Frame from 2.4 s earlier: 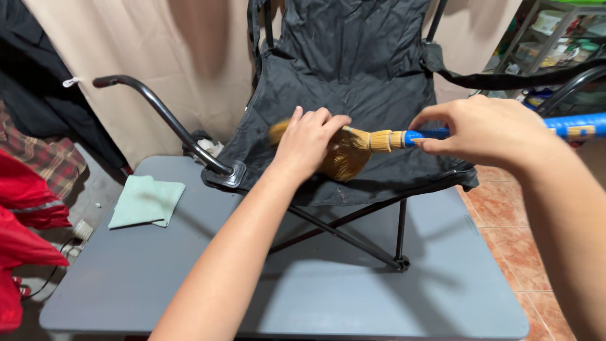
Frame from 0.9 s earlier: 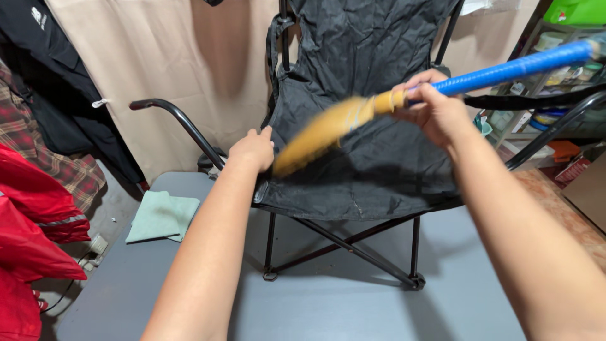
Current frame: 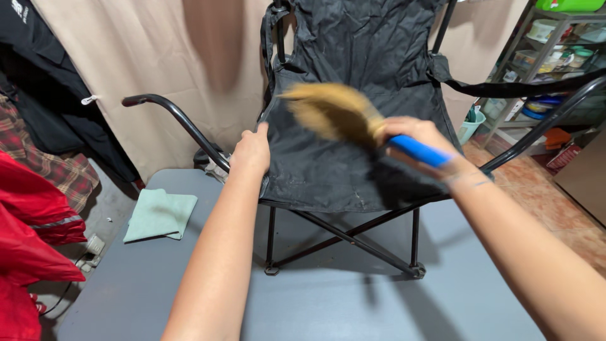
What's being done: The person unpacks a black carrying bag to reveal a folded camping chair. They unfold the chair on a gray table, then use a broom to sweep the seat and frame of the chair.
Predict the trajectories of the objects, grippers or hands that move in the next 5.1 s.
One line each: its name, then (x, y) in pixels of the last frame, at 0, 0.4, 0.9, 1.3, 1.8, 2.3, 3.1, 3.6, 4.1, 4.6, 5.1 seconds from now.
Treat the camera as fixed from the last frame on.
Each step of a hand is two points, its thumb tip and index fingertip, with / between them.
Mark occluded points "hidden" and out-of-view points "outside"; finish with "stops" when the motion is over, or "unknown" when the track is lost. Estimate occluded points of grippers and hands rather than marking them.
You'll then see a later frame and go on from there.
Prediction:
straw broom with blue handle: (377, 131) (440, 92) (386, 147) (480, 96) (451, 111) (451, 101) (443, 120) (422, 138) (510, 95) (465, 118) (469, 135)
left hand: (258, 145)/(262, 125) (288, 166)/(261, 153) (282, 153)/(267, 142) (268, 152)/(259, 137) (288, 161)/(266, 116) (287, 168)/(285, 139) (258, 142)/(267, 112) (254, 129)/(257, 104) (276, 152)/(263, 115) (267, 134)/(258, 133) (255, 112)/(256, 110)
right hand: (388, 148)/(379, 143) (456, 90)/(468, 80) (373, 142)/(365, 144) (459, 106)/(472, 82) (442, 120)/(436, 107) (453, 104)/(442, 99) (460, 117)/(440, 118) (423, 136)/(418, 135) (497, 92)/(510, 83) (466, 109)/(458, 105) (490, 136)/(470, 138)

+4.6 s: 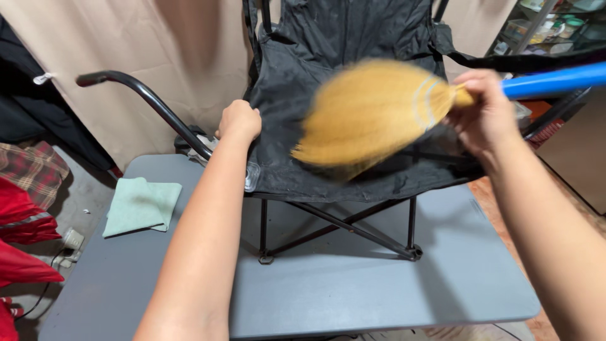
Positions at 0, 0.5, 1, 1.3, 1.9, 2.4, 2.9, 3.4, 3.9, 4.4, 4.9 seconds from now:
straw broom with blue handle: (464, 95) (468, 112) (420, 141) (485, 76) (425, 117) (368, 112) (406, 100) (399, 101) (449, 74) (449, 109) (478, 123)
left hand: (258, 111)/(248, 111) (244, 88)/(245, 85) (257, 88)/(248, 92) (270, 113)/(262, 84) (292, 128)/(294, 112) (325, 113)/(350, 90) (285, 138)/(281, 111) (261, 147)/(269, 127) (257, 124)/(268, 121) (254, 117)/(263, 108) (287, 145)/(294, 143)
right hand: (466, 85)/(458, 80) (490, 113)/(470, 115) (441, 144)/(415, 142) (493, 87)/(482, 77) (419, 129)/(419, 120) (415, 120)/(387, 103) (443, 130)/(430, 107) (462, 156)/(446, 118) (498, 92)/(507, 73) (543, 122)/(534, 102) (556, 151)/(539, 124)

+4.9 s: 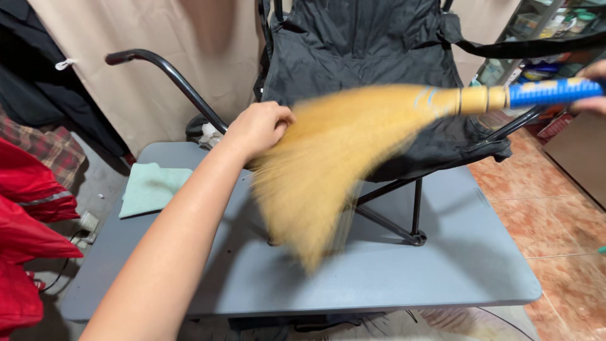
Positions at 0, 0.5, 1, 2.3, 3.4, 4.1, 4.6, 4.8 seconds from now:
straw broom with blue handle: (478, 99) (484, 81) (482, 77) (489, 122) (538, 112) (493, 101) (444, 149) (466, 90)
left hand: (286, 121)/(293, 120) (291, 142)/(290, 132) (299, 151)/(297, 137) (342, 179)/(349, 168) (332, 184)/(328, 179) (307, 178)/(276, 156) (300, 182)/(279, 150) (300, 186)/(282, 150)
right hand: (556, 126)/(540, 99) (550, 111)/(537, 83) (547, 106)/(533, 82) (469, 120)/(507, 127) (504, 111)/(484, 85) (459, 101)/(443, 76) (429, 144)/(421, 128) (444, 98)/(443, 81)

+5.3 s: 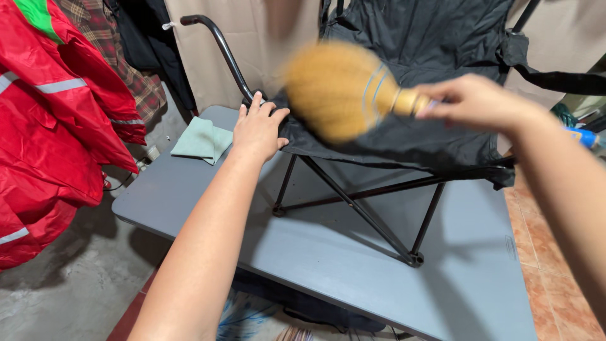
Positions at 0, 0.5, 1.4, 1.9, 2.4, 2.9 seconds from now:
straw broom with blue handle: (409, 102) (441, 106) (493, 106) (458, 78) (438, 101) (438, 101)
left hand: (285, 144)/(286, 109) (287, 132)/(272, 107) (341, 152)/(341, 139) (328, 119)/(316, 128) (321, 143)/(321, 121) (335, 109)/(329, 96)
right hand: (422, 116)/(410, 96) (455, 118)/(448, 99) (503, 125)/(501, 92) (482, 104)/(468, 82) (389, 150)/(391, 137) (409, 126)/(411, 113)

